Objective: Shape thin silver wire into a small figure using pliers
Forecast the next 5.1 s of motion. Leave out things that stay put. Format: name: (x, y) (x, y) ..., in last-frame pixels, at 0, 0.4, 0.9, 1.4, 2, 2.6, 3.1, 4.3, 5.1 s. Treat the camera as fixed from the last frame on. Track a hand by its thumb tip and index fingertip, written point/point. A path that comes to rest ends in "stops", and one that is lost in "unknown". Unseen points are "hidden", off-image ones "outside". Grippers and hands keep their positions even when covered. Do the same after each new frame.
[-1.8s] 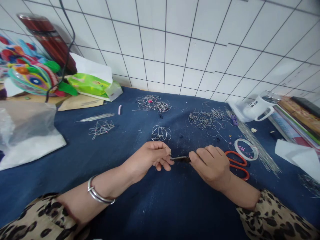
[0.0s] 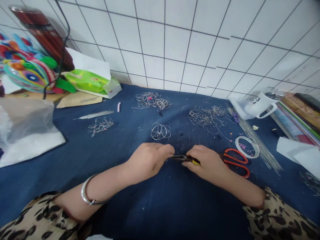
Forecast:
yellow-handled needle-nose pliers: (188, 159) (190, 156) (187, 157) (186, 157) (186, 157) (184, 159) (186, 162) (187, 159) (189, 152)
short bent silver wire piece: (172, 156) (167, 151) (169, 154) (171, 155) (171, 156) (168, 158) (174, 158) hidden (169, 148)
left hand: (169, 155)/(172, 156) (169, 146)/(168, 151) (171, 145)/(168, 153) (172, 148)/(169, 155) (172, 150)/(170, 156) (170, 150)/(168, 156) (169, 160)/(173, 159) (164, 145)/(166, 144) (168, 144)/(168, 147)
right hand: (185, 163)/(188, 159) (190, 157)/(190, 152) (192, 157)/(189, 152) (192, 157)/(187, 152) (192, 158)/(186, 153) (188, 160)/(187, 156) (183, 165)/(186, 163) (185, 161)/(185, 157) (186, 156)/(187, 151)

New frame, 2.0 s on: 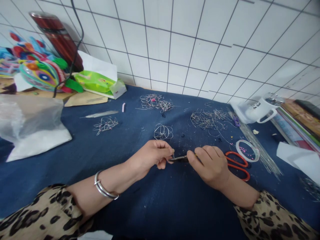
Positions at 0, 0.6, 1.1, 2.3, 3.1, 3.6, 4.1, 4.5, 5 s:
short bent silver wire piece: (173, 156) (170, 157) (176, 158) hidden (172, 148) (173, 152) (174, 151) (175, 152) (175, 154)
left hand: (175, 150)/(173, 155) (173, 150)/(171, 155) (172, 159)/(175, 159) (167, 145)/(169, 144) (171, 144)/(171, 148) (174, 149)/(173, 152) (173, 147)/(176, 150) (175, 150)/(175, 155) (177, 152)/(175, 159)
right hand: (193, 159)/(188, 154) (189, 161)/(188, 157) (184, 166)/(188, 164) (186, 161)/(187, 158) (188, 157)/(188, 152) (186, 160)/(187, 157) (186, 159)/(189, 159) (187, 158)/(189, 158) (186, 160)/(189, 159)

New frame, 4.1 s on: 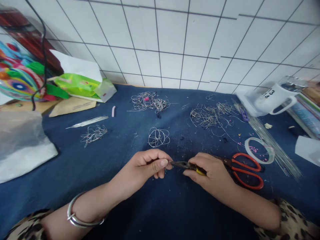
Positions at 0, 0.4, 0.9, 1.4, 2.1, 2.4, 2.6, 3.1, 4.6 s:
yellow-handled needle-nose pliers: (190, 167) (190, 166) (190, 168) (192, 166) (194, 166) (194, 164) (194, 165) (195, 163) (200, 158)
round silver wire figure: (159, 137) (159, 137) (159, 137) (159, 137) (159, 137) (159, 137) (159, 137) (163, 137) (164, 144)
short bent silver wire piece: (170, 163) (171, 165) (171, 167) (172, 163) (174, 161) (175, 161) (177, 160) (177, 159) (184, 150)
left hand: (167, 160)/(172, 164) (169, 164)/(170, 169) (172, 167)/(170, 175) (160, 148)/(160, 154) (147, 127)/(152, 128) (147, 128)/(151, 130) (147, 130)/(151, 132) (153, 133)/(153, 136) (156, 144)/(154, 149)
right hand: (185, 172)/(188, 170) (186, 171)/(189, 169) (185, 174)/(189, 170) (187, 171)/(189, 168) (189, 171)/(191, 170) (189, 169)/(191, 170) (189, 168)/(191, 168) (189, 167)/(192, 169) (194, 162)/(195, 164)

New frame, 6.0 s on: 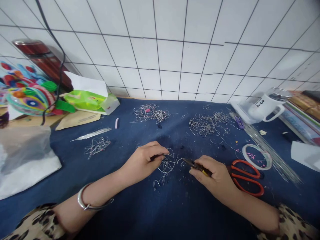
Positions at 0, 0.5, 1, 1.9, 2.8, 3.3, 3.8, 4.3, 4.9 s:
round silver wire figure: (166, 161) (170, 165) (171, 170) (174, 170) (174, 171) stops
left hand: (162, 156)/(170, 154) (166, 158)/(172, 158) (170, 162)/(173, 162) (171, 166)/(175, 165) (173, 167)/(175, 165) (173, 167)/(174, 165) (174, 168)/(173, 168) stops
right hand: (193, 171)/(193, 170) (194, 167)/(194, 166) (193, 168)/(193, 166) (198, 165)/(199, 162) (203, 165)/(200, 161) (203, 165)/(201, 161) (203, 166)/(200, 162) (199, 165)/(200, 163) (197, 170)/(199, 168)

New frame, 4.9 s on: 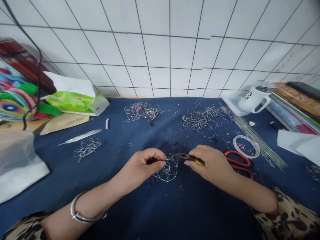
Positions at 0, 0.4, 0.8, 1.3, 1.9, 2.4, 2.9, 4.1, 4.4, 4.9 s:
yellow-handled needle-nose pliers: (190, 157) (190, 158) (189, 156) (187, 160) (188, 158) (187, 161) (185, 161) (185, 160) (185, 160) (184, 163)
round silver wire figure: (167, 167) (164, 161) (167, 166) (167, 169) (167, 171) (165, 170) (167, 173) (165, 172) (165, 173) (165, 175)
left hand: (165, 162)/(166, 163) (162, 156)/(163, 156) (165, 161)/(166, 162) (165, 163)/(166, 164) (164, 163)/(166, 163) (165, 164)/(167, 164) (166, 166)/(168, 166) (164, 165)/(166, 165) stops
right hand: (188, 162)/(190, 160) (188, 162)/(190, 161) (194, 156)/(193, 155) (195, 158)/(191, 155) (188, 159)/(190, 159) (192, 159)/(190, 157) (187, 161)/(189, 161) (187, 161)/(189, 160) (186, 162)/(189, 162) (191, 161)/(188, 159)

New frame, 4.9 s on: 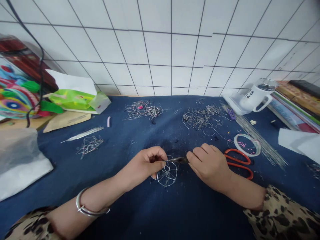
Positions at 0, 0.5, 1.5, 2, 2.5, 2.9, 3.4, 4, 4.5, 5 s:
left hand: (166, 162)/(166, 163) (165, 164)/(166, 163) (165, 165)/(166, 165) (166, 166)/(168, 165) (168, 162)/(173, 164) (168, 160)/(171, 164) stops
right hand: (192, 158)/(189, 156) (186, 159)/(188, 159) (186, 161)/(187, 161) stops

